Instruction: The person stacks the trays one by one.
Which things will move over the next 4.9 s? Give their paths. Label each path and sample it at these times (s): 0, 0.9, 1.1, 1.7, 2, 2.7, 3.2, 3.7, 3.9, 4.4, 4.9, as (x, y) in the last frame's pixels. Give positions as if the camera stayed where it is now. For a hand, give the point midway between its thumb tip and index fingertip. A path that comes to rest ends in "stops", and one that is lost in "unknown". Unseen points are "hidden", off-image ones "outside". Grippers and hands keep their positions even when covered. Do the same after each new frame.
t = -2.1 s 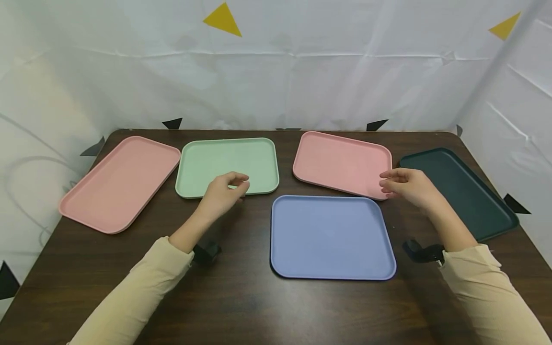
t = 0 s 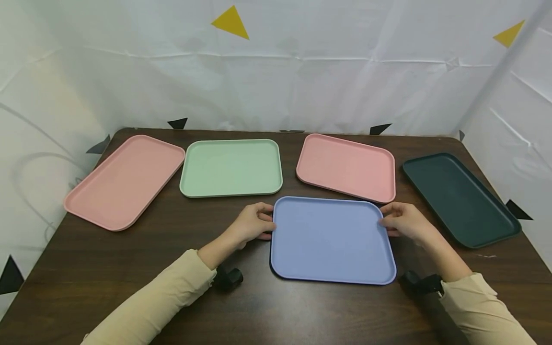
blue plastic tray: (331, 240) (305, 232) (295, 232) (280, 237) stops
left hand: (278, 215) (252, 209) (242, 209) (231, 214) stops
right hand: (376, 216) (355, 206) (345, 206) (330, 211) (329, 211) (329, 211) (350, 189) (386, 176) (391, 177) (392, 180) (389, 183)

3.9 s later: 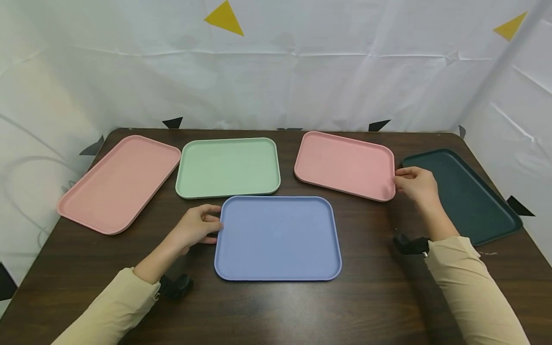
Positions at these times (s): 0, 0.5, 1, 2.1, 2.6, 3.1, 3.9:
left hand: (228, 215) (228, 215) (228, 214) (228, 215) (228, 215) (228, 215) (233, 185)

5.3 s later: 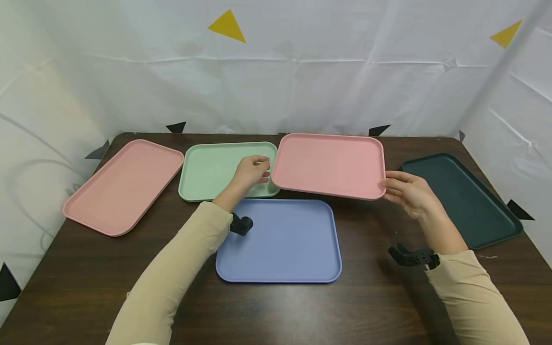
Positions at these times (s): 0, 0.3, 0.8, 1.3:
pink plastic tray: (329, 166) (323, 168) (314, 172) (305, 178)
left hand: (272, 161) (271, 162) (265, 164) (256, 171)
right hand: (376, 178) (373, 178) (365, 180) (357, 182)

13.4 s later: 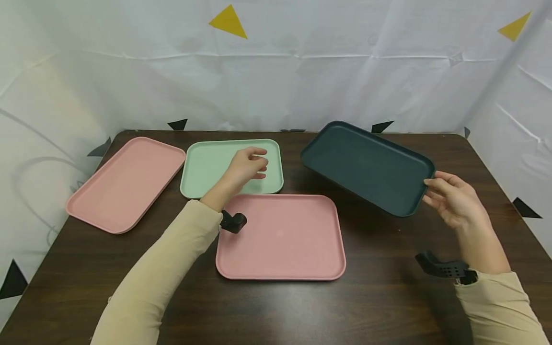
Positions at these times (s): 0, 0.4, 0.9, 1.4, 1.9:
dark green plastic tray: (368, 168) (346, 179) (333, 188) (321, 194) hidden
left hand: (269, 158) (276, 162) (279, 167) (271, 174) unknown
right hand: (422, 178) (403, 181) (391, 183) (379, 184) unknown

